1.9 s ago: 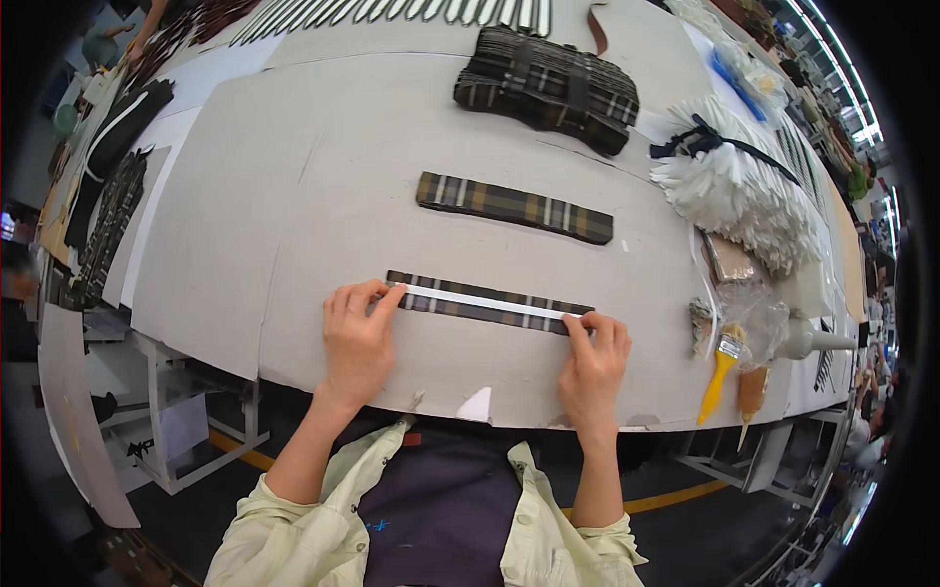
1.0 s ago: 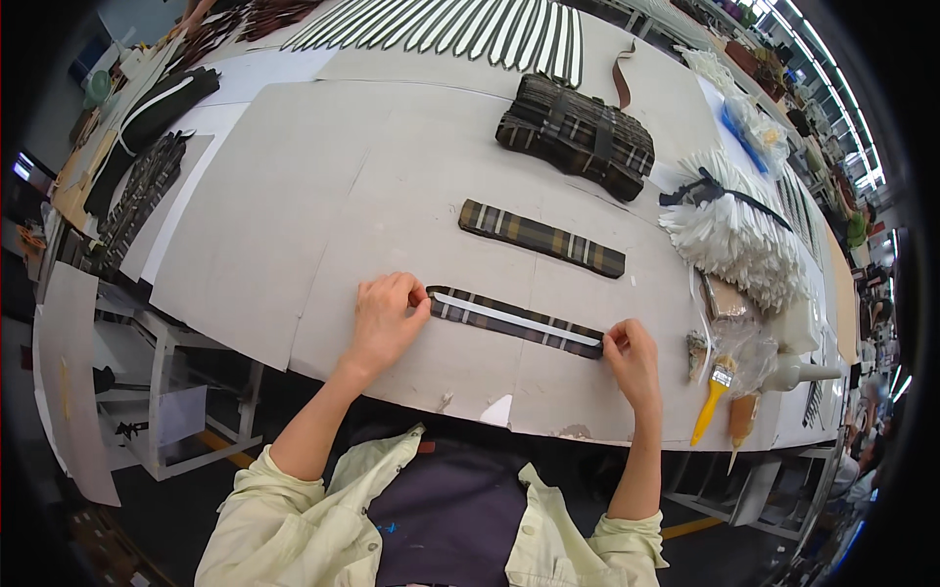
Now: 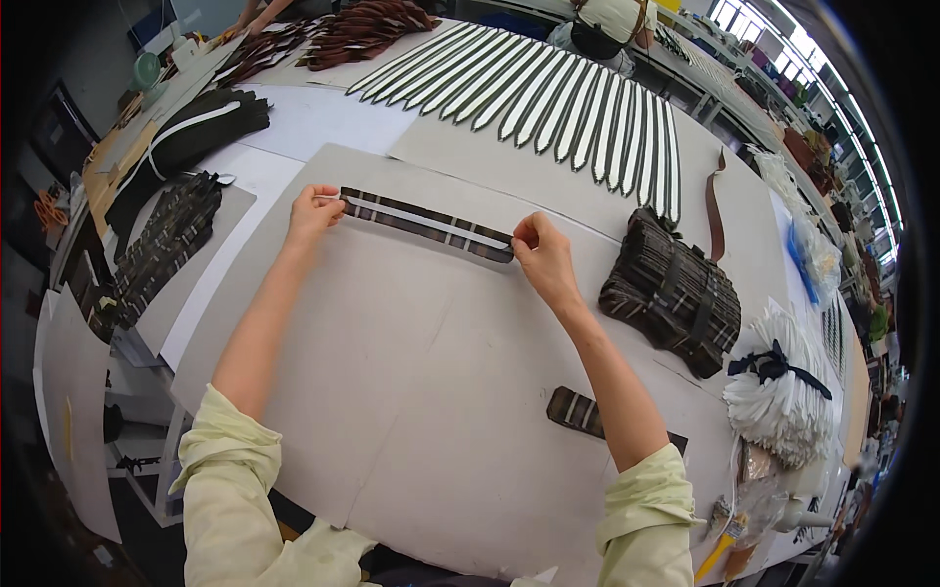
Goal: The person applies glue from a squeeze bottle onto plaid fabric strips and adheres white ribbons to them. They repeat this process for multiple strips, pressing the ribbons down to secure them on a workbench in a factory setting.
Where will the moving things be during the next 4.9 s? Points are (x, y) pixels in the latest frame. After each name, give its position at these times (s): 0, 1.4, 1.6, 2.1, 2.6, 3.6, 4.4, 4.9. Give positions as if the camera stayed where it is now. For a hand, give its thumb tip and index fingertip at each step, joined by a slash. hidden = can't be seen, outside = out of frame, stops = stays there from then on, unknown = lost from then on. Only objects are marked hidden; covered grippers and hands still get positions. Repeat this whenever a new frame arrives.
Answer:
plaid fabric strip with white ribbon: (427, 225) (224, 332) stops
plaid fabric strip: (609, 420) (622, 422) (633, 433) (696, 505) (552, 515) (555, 539) (555, 539) (540, 507)
amber glue squeeze bottle: (739, 559) (739, 559) (739, 559) (739, 559) (739, 559) (748, 558) (700, 577) outside
left hand: (343, 201)/(337, 191) (459, 426)/(473, 417) (552, 428)/(566, 418) (625, 479)/(623, 453) (478, 461)/(481, 442) unknown
right hand: (517, 242)/(521, 237) (576, 397)/(577, 397) (586, 389)/(586, 385) (694, 497)/(693, 492) (561, 492)/(567, 487) (762, 547)/(764, 540) outside/(718, 557) outside/(698, 565)

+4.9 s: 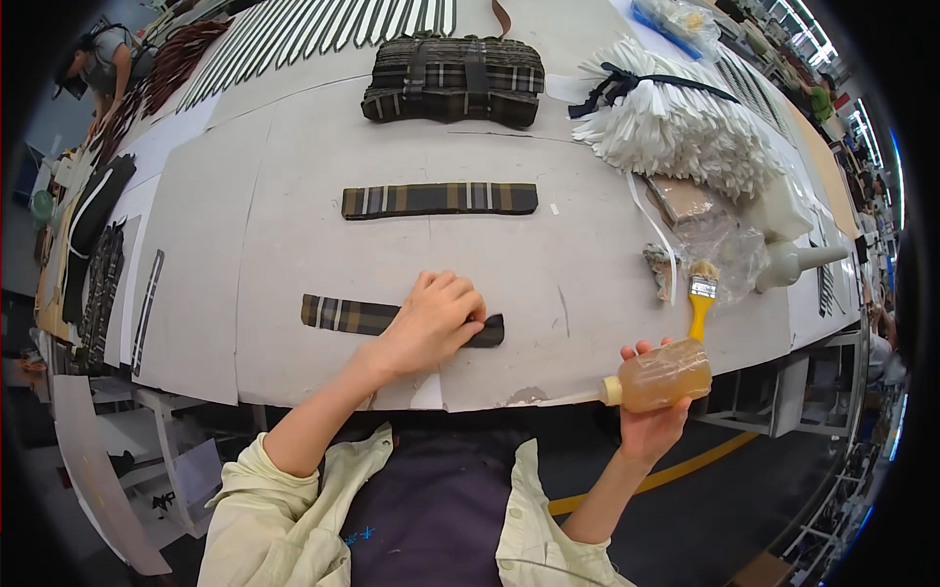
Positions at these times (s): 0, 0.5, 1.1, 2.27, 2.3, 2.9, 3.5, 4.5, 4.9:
plaid fabric strip: (399, 320) (432, 291) (429, 291) (429, 297) (429, 296) (432, 295) hidden (430, 291) (430, 291)
amber glue squeeze bottle: (660, 377) (607, 333) (410, 341) (430, 381) (434, 382) (490, 376) (547, 358) (752, 337) (747, 341)
left hand: (479, 327)/(476, 317) (408, 328)/(412, 308) (345, 341)/(341, 314) (339, 339)/(337, 314) stops
right hand: (688, 404)/(668, 339) (616, 360)/(628, 297) (380, 367)/(417, 305) (425, 391)/(443, 359) (429, 390)/(446, 360) (483, 376)/(515, 361) (544, 359)/(552, 361) (757, 349)/(751, 318) (638, 210)/(653, 216)

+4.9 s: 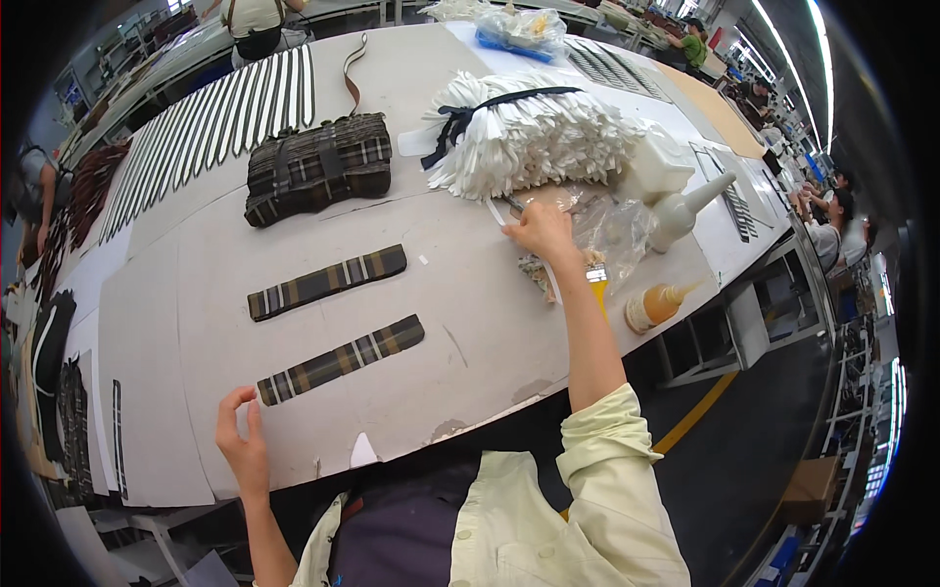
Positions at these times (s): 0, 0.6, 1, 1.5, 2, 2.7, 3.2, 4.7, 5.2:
white ribbon: (523, 239) (365, 395) (349, 407) (340, 368) stops
left hand: (251, 405)/(250, 393) (345, 386)/(356, 380) (283, 414)/(291, 412) (271, 400)/(272, 401) (271, 397)/(270, 401) (272, 397)/(268, 400) (273, 394)/(269, 398) (306, 383)/(310, 364) (387, 370)/(390, 338)
right hand: (509, 231)/(527, 230) (384, 400)/(390, 402) (420, 379)/(422, 380) (416, 329)/(421, 333) (421, 326)/(427, 330) (418, 330)/(424, 328) stops

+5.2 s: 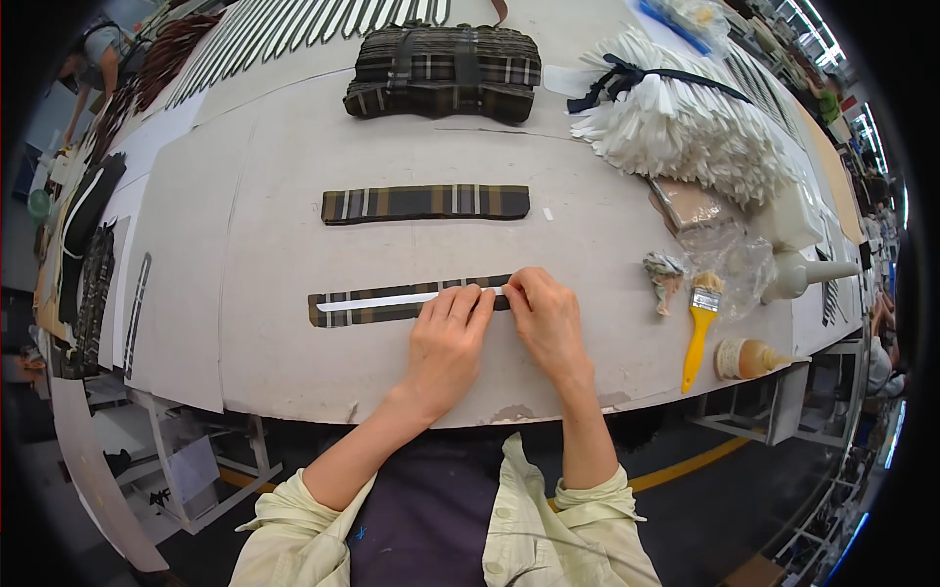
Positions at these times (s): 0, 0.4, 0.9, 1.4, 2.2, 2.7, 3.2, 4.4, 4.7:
plaid fabric strip: (419, 301) (416, 301) (417, 301) (405, 301) (401, 303) (415, 298) (268, 188) (252, 96) (252, 96)
white ribbon: (416, 298) (416, 298) (417, 298) (405, 300) (401, 301) (414, 297) (267, 187) (252, 95) (252, 95)
left hand: (469, 326)/(487, 291) (477, 328)/(496, 296) (483, 328)/(501, 293) (342, 363)/(343, 330) (324, 339)/(322, 318) (326, 320)/(313, 317) (207, 216)/(205, 218) (228, 107)/(232, 108) (289, 191)/(301, 185)
right hand: (512, 286)/(518, 288) (553, 276)/(555, 270) (531, 322)/(517, 292) (411, 351)/(384, 321) (474, 327)/(451, 297) (533, 281)/(538, 275) (377, 155)/(380, 147) (289, 86)/(294, 104) (298, 173)/(309, 190)

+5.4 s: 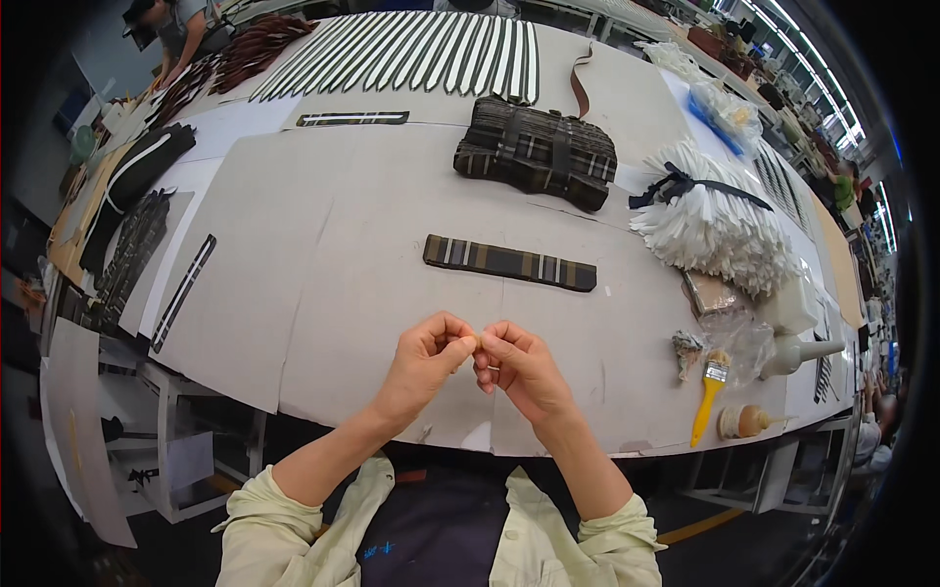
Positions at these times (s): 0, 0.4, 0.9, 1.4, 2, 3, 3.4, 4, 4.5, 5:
plaid fabric strip: (510, 261) (510, 261) (513, 264) (678, 277) (525, 351) (506, 345) stops
amber glue squeeze bottle: (745, 421) (745, 421) (745, 421) (745, 421) (745, 421) (754, 410) (776, 457) (590, 394) (491, 394) (475, 416)
left hand: (470, 338)/(472, 343) (421, 339)/(435, 339) (389, 288)/(391, 304) (440, 262)/(436, 252) (456, 321)/(452, 298) outside outside (300, 552)/(288, 530) (418, 377)/(417, 347) (419, 379)/(418, 348)
right hand: (490, 333)/(484, 344) (474, 273)/(479, 275) (460, 253)/(460, 253) (735, 296)/(719, 252) (521, 356)/(526, 338) (758, 428)/(756, 397) (773, 507)/(797, 414) (576, 421)/(620, 351) (459, 400)/(496, 358) (454, 430)/(494, 398)

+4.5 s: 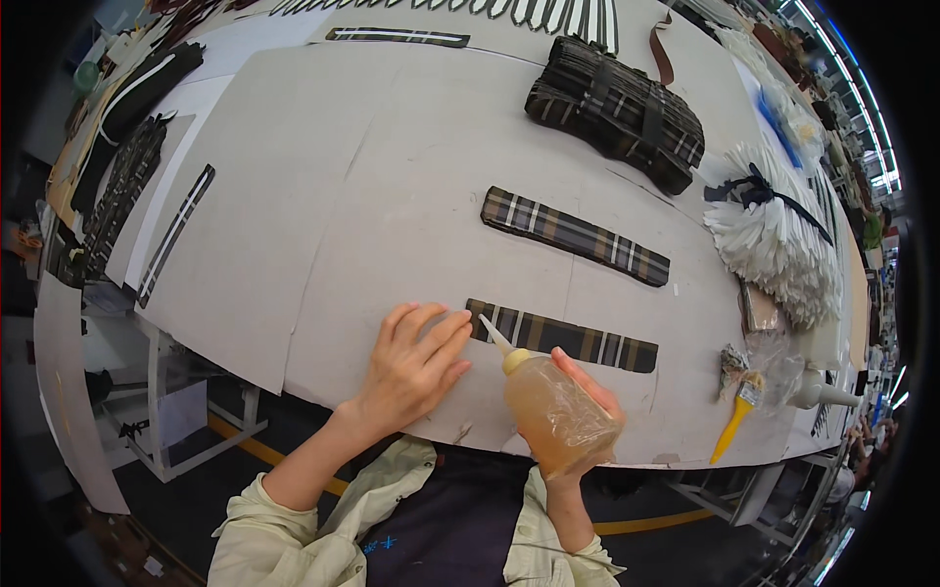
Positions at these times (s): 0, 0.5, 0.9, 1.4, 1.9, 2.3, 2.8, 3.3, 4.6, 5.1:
plaid fabric strip: (562, 336) (562, 338) (564, 339) (570, 339) (576, 340) (577, 340) (587, 345) stops
amber glue squeeze bottle: (558, 411) (533, 431) (566, 440) (615, 446) (626, 444) (798, 460) (756, 449) (768, 453) stops
white ribbon: hidden hidden hidden hidden hidden hidden hidden hidden (699, 379) (680, 391)
left hand: (458, 363)/(465, 329) (458, 364)/(464, 329) (450, 361)/(462, 328) (445, 355)/(458, 327) (444, 354)/(455, 326) (440, 351)/(451, 326) (440, 331)/(450, 316) (404, 312)/(398, 312) (709, 377)/(700, 370) (684, 394)/(678, 386)
right hand: (519, 414)/(563, 361) (503, 441)/(560, 415) (531, 446)/(590, 431) (588, 448)/(639, 438) (613, 442)/(645, 443) (787, 461)/(801, 462) (760, 453)/(766, 428) (791, 383)/(786, 367) (698, 404)/(695, 397) (691, 388)/(685, 384)

